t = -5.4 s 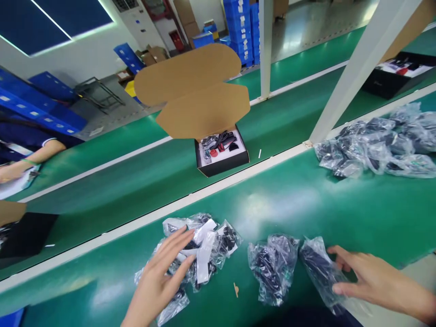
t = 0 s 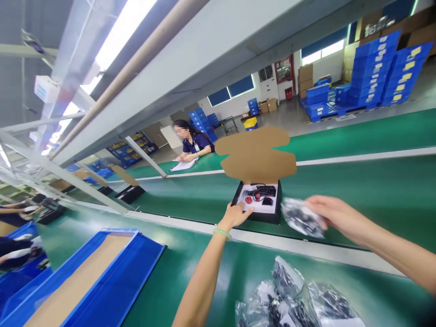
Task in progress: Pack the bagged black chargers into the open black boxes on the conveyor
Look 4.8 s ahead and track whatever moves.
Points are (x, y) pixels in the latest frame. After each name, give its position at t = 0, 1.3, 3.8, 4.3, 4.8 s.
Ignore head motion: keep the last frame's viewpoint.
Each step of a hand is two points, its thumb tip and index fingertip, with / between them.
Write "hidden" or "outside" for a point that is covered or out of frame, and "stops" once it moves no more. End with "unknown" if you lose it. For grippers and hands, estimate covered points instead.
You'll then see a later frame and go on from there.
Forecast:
left hand: (254, 207)/(247, 205) outside unknown

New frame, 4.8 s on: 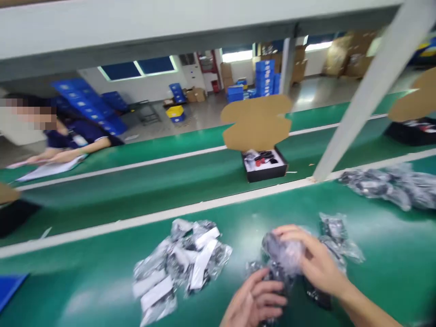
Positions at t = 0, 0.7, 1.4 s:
bagged black charger: (283, 253) (200, 287) (215, 305)
left hand: (246, 290)/(267, 273) (194, 283)/(202, 266) (211, 290)/(216, 293)
right hand: (291, 249)/(279, 244) (234, 308)/(230, 305) (232, 293)/(238, 302)

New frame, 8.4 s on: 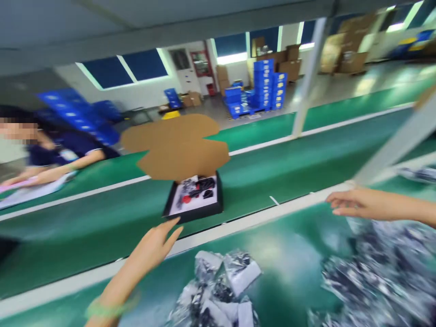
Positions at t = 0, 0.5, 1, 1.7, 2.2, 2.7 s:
bagged black charger: hidden (384, 218) (383, 270) outside outside outside
right hand: (337, 212)/(327, 208) (386, 225)/(380, 226) (408, 261)/(393, 263) outside (273, 318)/(277, 324) (245, 255)/(249, 258)

